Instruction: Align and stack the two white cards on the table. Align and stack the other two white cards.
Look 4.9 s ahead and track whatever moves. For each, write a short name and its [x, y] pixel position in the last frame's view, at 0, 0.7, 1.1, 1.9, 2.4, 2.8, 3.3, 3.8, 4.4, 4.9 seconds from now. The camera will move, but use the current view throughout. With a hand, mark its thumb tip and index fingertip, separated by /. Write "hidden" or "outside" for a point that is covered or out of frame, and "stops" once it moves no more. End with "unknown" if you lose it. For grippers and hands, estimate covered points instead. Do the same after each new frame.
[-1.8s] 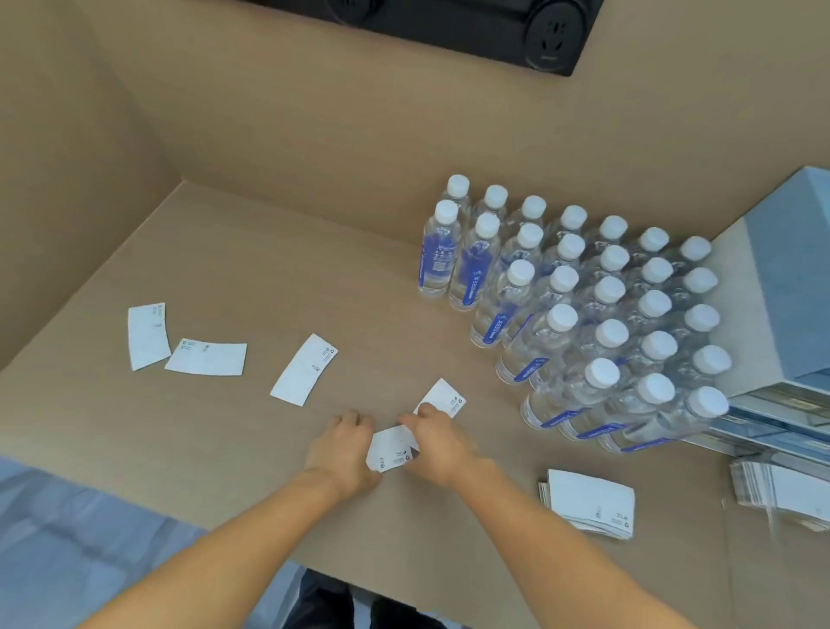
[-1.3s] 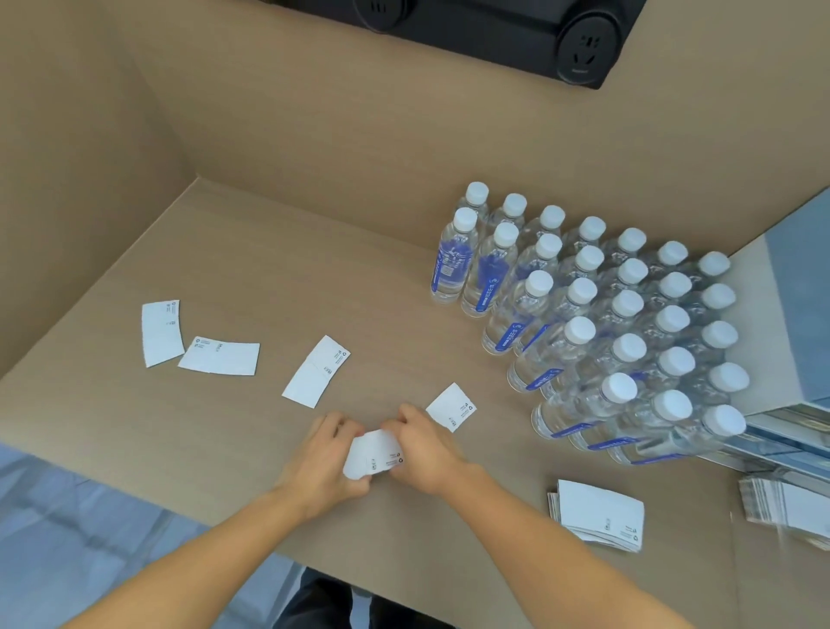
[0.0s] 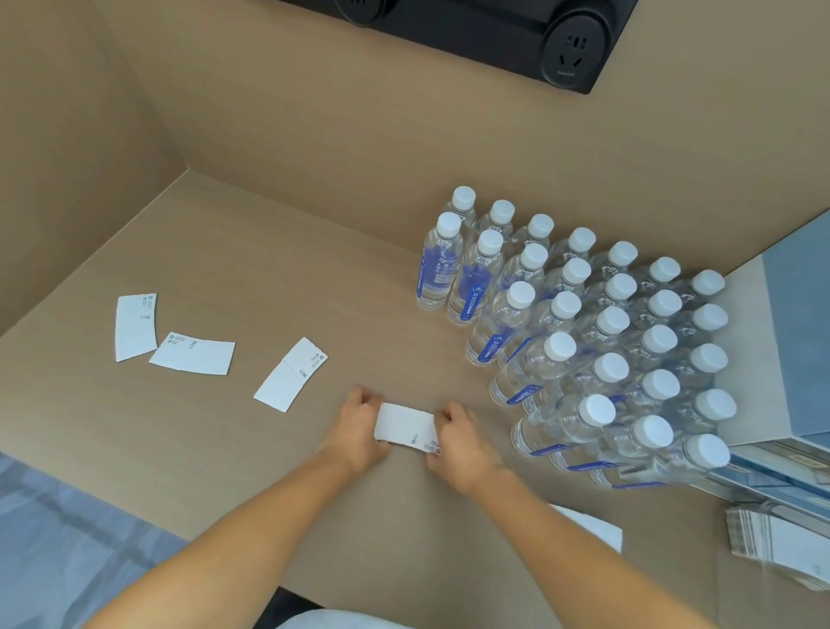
white card: [289, 375] [289, 375] [289, 375] [289, 375] [298, 363] [298, 369] [300, 375] [302, 365] [412, 393] [411, 430]
left hand: [383, 435]/[385, 414] [373, 435]/[386, 405] [378, 441]/[376, 419] [376, 444]/[384, 401] [297, 379]/[289, 350] [286, 390]/[257, 372] [284, 401]/[265, 382] [268, 389]/[268, 364] [380, 407]/[387, 363] [379, 441]/[390, 410]
right hand: [433, 448]/[439, 427] [447, 460]/[438, 428] [440, 455]/[439, 426] [428, 463]/[455, 410] [378, 394]/[387, 360] [323, 353]/[306, 338] [324, 360]/[308, 350] [328, 374]/[329, 347] [430, 422]/[445, 393] [428, 458]/[444, 430]

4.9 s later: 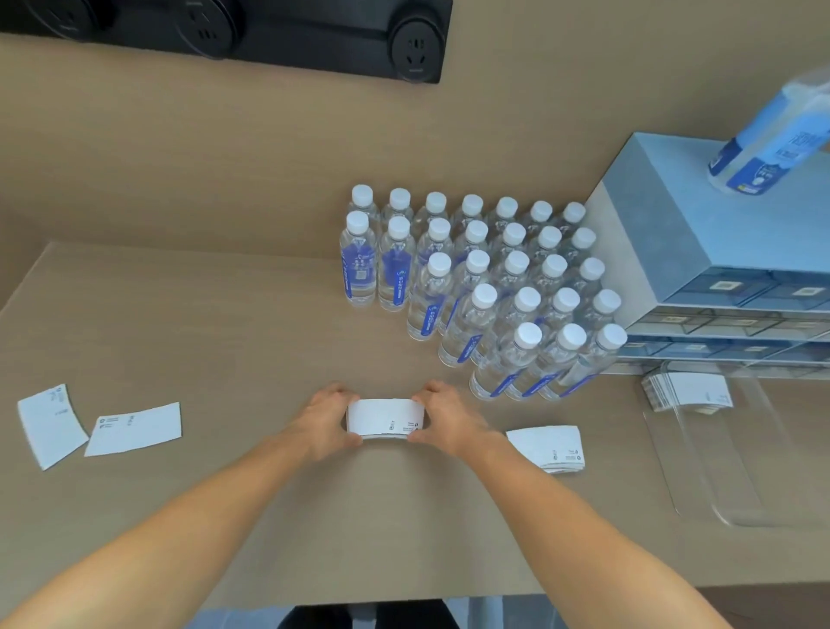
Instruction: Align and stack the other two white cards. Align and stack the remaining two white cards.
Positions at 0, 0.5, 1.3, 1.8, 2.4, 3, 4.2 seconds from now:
left hand: [360, 436]/[360, 406] [360, 439]/[359, 409] [348, 431]/[358, 410] [315, 432]/[316, 426] [79, 458]/[96, 430] [81, 456]/[97, 431] [129, 466]/[152, 452]
right hand: [409, 433]/[414, 404] [411, 435]/[411, 406] [416, 428]/[403, 413] [414, 400]/[410, 388] [232, 403]/[231, 393] [164, 433]/[168, 407] [136, 444]/[144, 445]

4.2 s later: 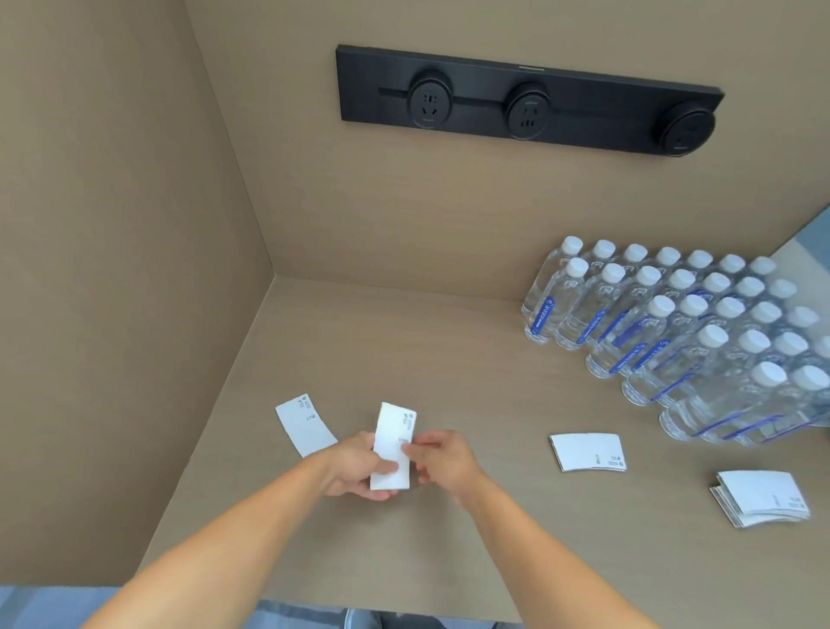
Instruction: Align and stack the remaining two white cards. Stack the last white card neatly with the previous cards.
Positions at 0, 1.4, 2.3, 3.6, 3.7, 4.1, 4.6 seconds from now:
white card: [393, 446] [581, 422] [586, 450] stops
left hand: [397, 468]/[407, 459] [563, 438]/[559, 421] [566, 460]/[565, 445] [310, 432]/[300, 418] [311, 425]/[283, 416] [339, 431]/[286, 437] [304, 455]/[272, 446]
right hand: [402, 449]/[408, 450] [610, 445]/[599, 407] [621, 465]/[612, 442] [390, 429]/[385, 417] [369, 423]/[360, 411] [311, 411]/[281, 397] [322, 423]/[306, 410]

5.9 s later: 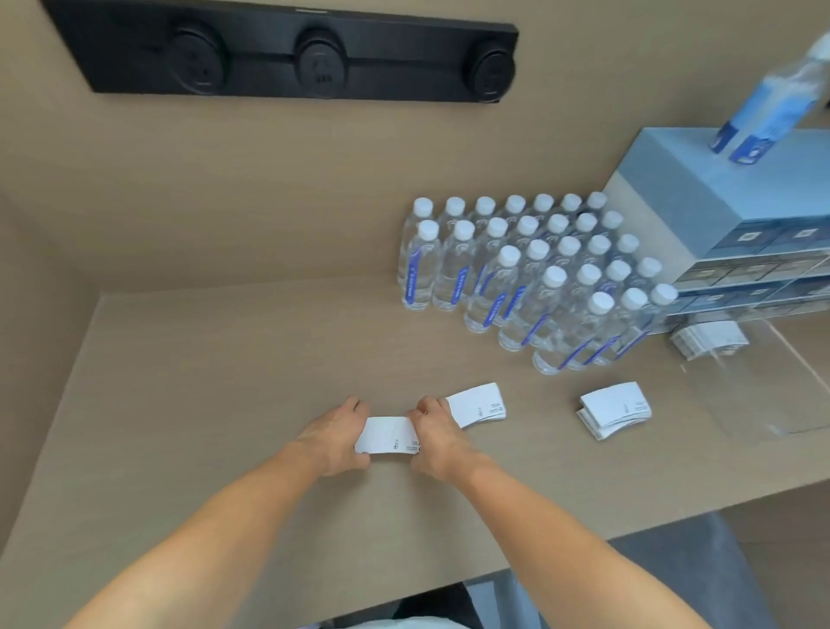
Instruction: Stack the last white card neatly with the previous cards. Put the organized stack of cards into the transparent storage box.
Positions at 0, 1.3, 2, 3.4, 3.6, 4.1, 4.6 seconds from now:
white card: [386, 436] [481, 406] [485, 405] [499, 419] [532, 434] [623, 414] [642, 397]
left hand: [367, 453]/[360, 424] [453, 427]/[449, 414] [441, 371]/[439, 408] [472, 443]/[462, 421] [501, 454]/[490, 426] [588, 433]/[570, 404] [625, 423]/[596, 395]
right hand: [420, 448]/[413, 417] [506, 409]/[491, 399] [503, 372]/[500, 377] [522, 426]/[509, 406] [557, 448]/[545, 422] [639, 435]/[634, 402] [662, 409]/[637, 381]

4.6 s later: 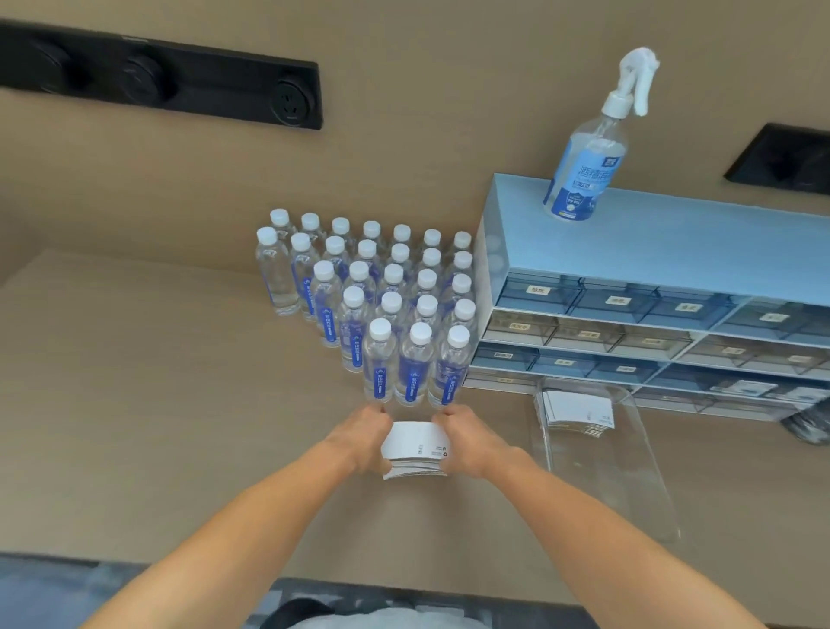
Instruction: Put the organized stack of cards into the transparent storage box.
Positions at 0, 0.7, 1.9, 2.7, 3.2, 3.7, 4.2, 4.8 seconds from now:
white card: [415, 440] [417, 444] [418, 447] [413, 450] [417, 450] [418, 451] [420, 452] [424, 468]
left hand: [391, 463]/[383, 429] [390, 465]/[386, 433] [393, 475]/[389, 440] [407, 484]/[388, 428] [376, 392]/[385, 457] [409, 421]/[374, 416] [386, 466]/[395, 442] [396, 476]/[401, 457]
right hand: [443, 462]/[439, 427] [444, 459]/[440, 434] [445, 466]/[436, 437] [430, 486]/[441, 428] [451, 398]/[442, 428] [429, 424]/[454, 416] [446, 461]/[433, 437] [452, 479]/[444, 454]

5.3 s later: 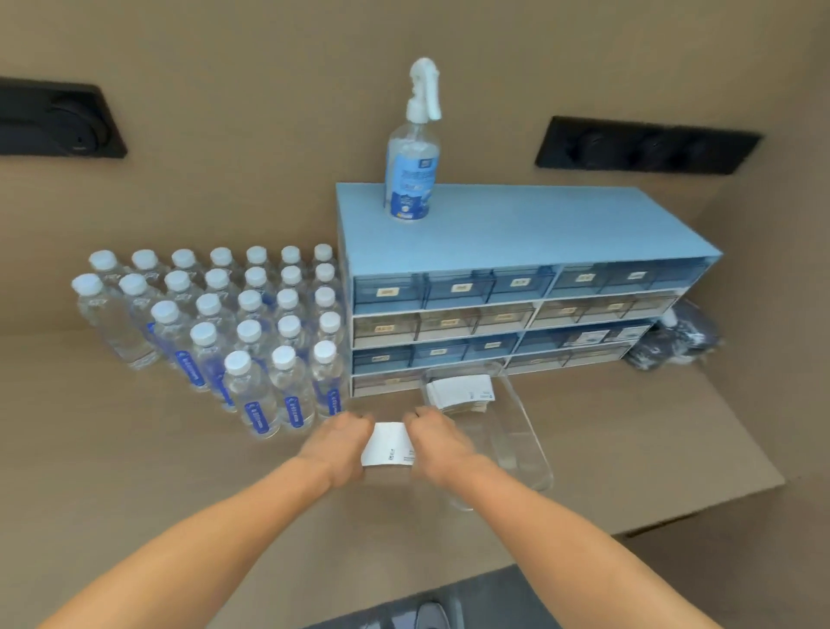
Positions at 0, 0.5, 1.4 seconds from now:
white card: [388, 444] [492, 419] [472, 430]
stack of white cards: [388, 449] [494, 423] [474, 431]
left hand: [357, 462]/[364, 434] [465, 440]/[466, 411] [441, 439]/[446, 421]
right hand: [419, 455]/[413, 428] [516, 436]/[504, 407] [501, 432]/[481, 412]

